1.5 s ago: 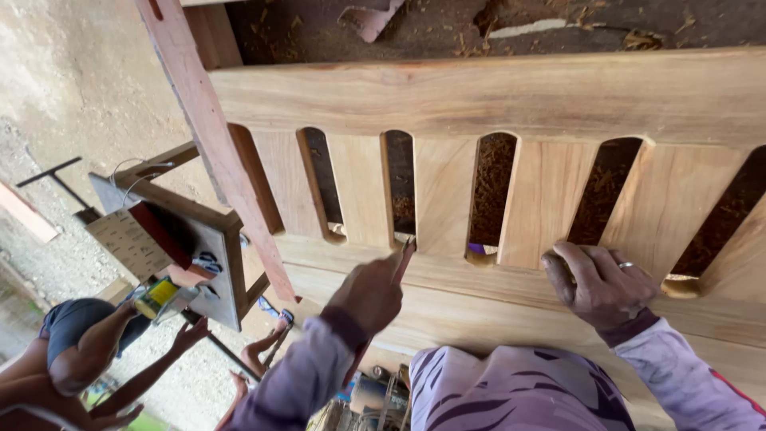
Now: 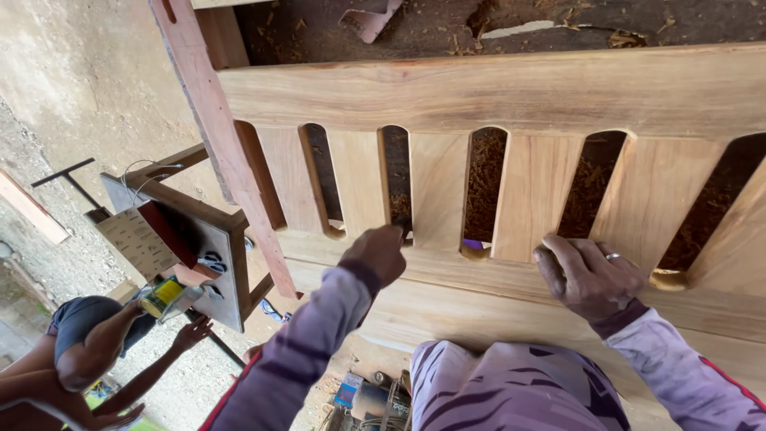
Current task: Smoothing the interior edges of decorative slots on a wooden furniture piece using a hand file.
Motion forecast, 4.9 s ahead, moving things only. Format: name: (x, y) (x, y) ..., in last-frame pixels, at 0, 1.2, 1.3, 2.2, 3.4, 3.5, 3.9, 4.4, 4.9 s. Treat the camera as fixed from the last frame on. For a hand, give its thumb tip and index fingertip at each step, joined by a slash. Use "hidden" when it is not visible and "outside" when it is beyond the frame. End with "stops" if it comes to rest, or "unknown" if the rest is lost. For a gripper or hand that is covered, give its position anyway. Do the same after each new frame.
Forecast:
long reddish hand file (sanding stick): (378, 285) (352, 300) (358, 284) (381, 277) (366, 277) (367, 275) (374, 270) (384, 303) (337, 353)
left hand: (391, 249)/(396, 245) (375, 267)/(395, 241) (378, 251)/(383, 244) (395, 250)/(403, 240) (389, 254)/(391, 249) (389, 249)/(392, 245) (388, 248)/(390, 245) (394, 273)/(405, 245) (350, 321)/(344, 272)
right hand: (538, 249)/(549, 239) (544, 249)/(553, 239) (541, 250)/(554, 241) (544, 244)/(553, 236) (543, 247)/(553, 236) (544, 247)/(553, 237) (543, 244)/(555, 235) (545, 244)/(554, 236) (553, 249)/(565, 238)

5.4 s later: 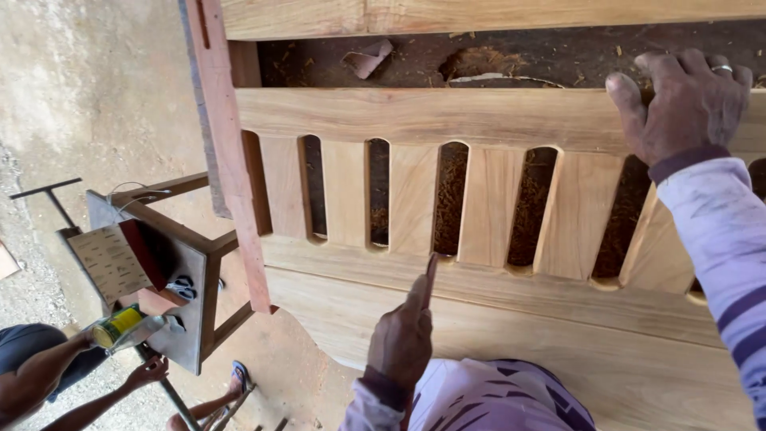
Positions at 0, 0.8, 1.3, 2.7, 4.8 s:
long reddish hand file (sanding stick): (420, 323) (431, 281) (421, 279) (424, 293) (440, 277)
left hand: (425, 305)/(420, 266) (439, 269)/(453, 232) (434, 272)/(454, 232) (441, 275)/(454, 244) (450, 266)/(457, 231)
right hand: (635, 88)/(663, 68) (638, 75)/(657, 74) (639, 68)/(661, 64) (636, 61)/(659, 62) (697, 79)/(710, 95)

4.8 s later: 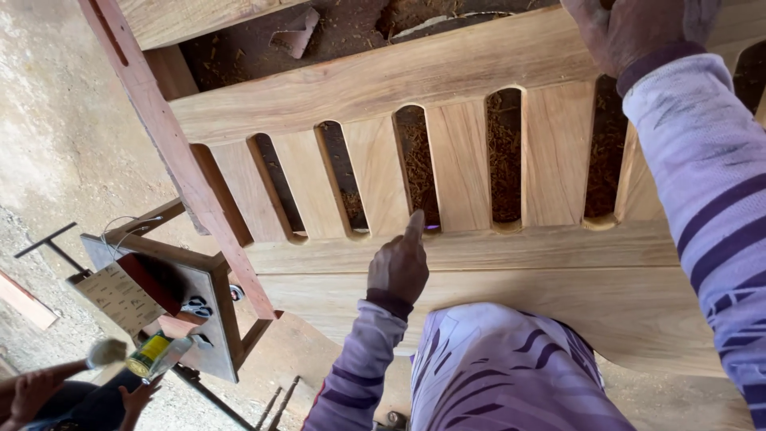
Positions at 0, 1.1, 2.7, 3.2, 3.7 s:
long reddish hand file (sanding stick): (407, 263) (402, 293) (394, 273) (389, 278) (405, 261)
left hand: (417, 250)/(415, 213) (409, 277)/(410, 244) (402, 274)/(405, 239) (400, 269)/(405, 233) (410, 245)/(418, 212)
right hand: outside/(656, 8) (637, 42)/(652, 52) unknown

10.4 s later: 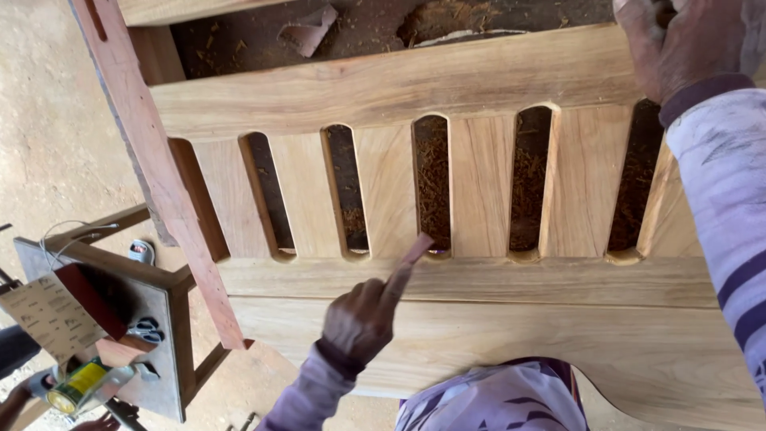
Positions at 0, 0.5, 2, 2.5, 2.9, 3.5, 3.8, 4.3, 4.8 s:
long reddish hand file (sanding stick): (389, 291) (408, 300) (395, 285) (392, 286) (401, 300) (418, 297) (411, 305) (404, 299) (411, 302)
left hand: (386, 295)/(403, 261) (399, 302)/(417, 265) (411, 268)/(432, 232) (406, 270)/(430, 233) (414, 269)/(430, 234) (426, 266)/(432, 232) (419, 270)/(428, 238) (419, 255)/(426, 239) (435, 254)/(439, 250)

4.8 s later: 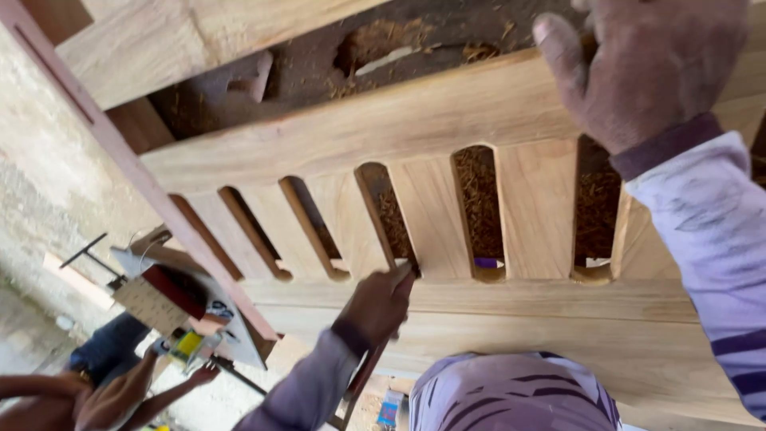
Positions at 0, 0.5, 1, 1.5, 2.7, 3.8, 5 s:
long reddish hand file (sanding stick): (383, 334) (375, 342) (387, 326) (375, 337) (405, 352) (401, 327) (411, 318)
left hand: (405, 285)/(415, 274) (405, 289)/(418, 274) (403, 286)/(411, 284) (406, 285)/(414, 288) (410, 305)/(415, 281) (404, 288)/(411, 276) (409, 277)/(413, 268)
right hand: (573, 40)/(596, 42) (572, 46)/(591, 51) (595, 41)/(598, 47) (604, 43)/(613, 43) (613, 43)/(633, 38) (479, 259)/(487, 228) (484, 256)/(491, 227)

